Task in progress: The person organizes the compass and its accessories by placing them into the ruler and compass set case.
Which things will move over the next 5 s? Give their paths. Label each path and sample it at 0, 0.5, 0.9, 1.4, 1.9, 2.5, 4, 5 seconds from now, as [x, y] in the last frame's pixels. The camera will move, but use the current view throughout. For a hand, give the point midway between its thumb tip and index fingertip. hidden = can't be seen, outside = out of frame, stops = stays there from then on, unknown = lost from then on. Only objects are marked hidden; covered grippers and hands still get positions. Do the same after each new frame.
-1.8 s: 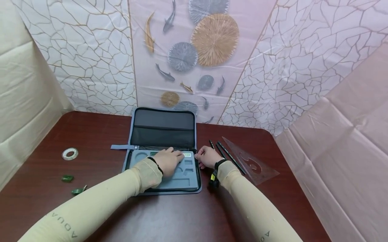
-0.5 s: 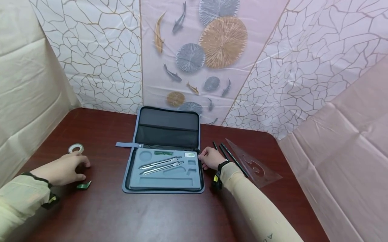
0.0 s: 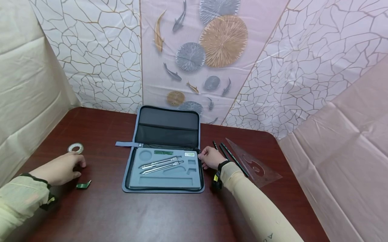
small green pencil sharpener: hidden [78, 167] [95, 155] [133, 142] [137, 143] [141, 147] [193, 163] hidden
left hand: [88, 171] [89, 169] [109, 156] [143, 141] [146, 143] [149, 146] [195, 161] [193, 165]

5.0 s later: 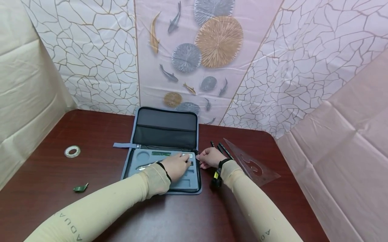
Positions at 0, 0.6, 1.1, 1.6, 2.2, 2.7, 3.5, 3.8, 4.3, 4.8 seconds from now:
small white tape roll: [72, 151] [72, 151] [72, 151] [73, 152] [74, 152] [74, 151] [75, 151] [81, 151] [131, 153] [142, 155]
left hand: [191, 165] [167, 157] [114, 145] [90, 148] [81, 156] [81, 155] [82, 155] [88, 153] [140, 151] [150, 155]

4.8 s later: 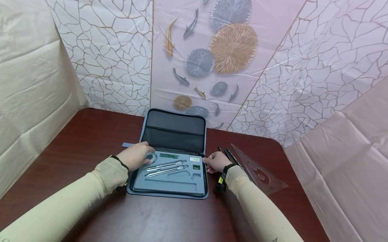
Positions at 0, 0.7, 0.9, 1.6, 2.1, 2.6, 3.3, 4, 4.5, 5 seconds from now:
left hand: [158, 157] [159, 159] [159, 159] [158, 157] [158, 158] [160, 159] [119, 169] [104, 178] [98, 185] [101, 181]

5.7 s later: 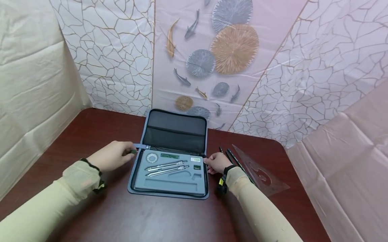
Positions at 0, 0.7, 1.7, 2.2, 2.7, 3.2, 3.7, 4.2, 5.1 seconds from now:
green angled compass attachment: [133, 152] [141, 152] hidden hidden [147, 150] [158, 151] [177, 162] [196, 173] [198, 175]
left hand: [139, 154] [149, 154] [147, 152] [147, 157] [156, 151] [167, 152] [189, 162] [200, 173] [201, 179]

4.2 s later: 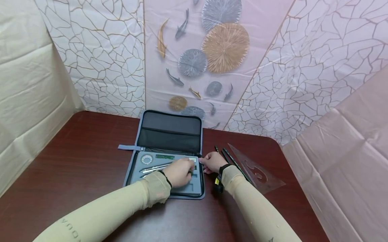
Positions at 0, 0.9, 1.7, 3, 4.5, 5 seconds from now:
left hand: [195, 173] [197, 179] [196, 177] [190, 180] [158, 159] [143, 154]

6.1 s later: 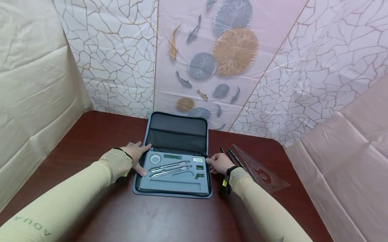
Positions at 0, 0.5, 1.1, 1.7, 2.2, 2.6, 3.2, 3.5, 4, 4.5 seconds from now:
dark green pencil: [222, 150] [222, 150] [225, 161] [225, 158] [192, 165] [173, 186] stops
right hand: [213, 162] [232, 162] [232, 165] [232, 164] [202, 168] [183, 185] [183, 187] [184, 186] [219, 159] [241, 162]

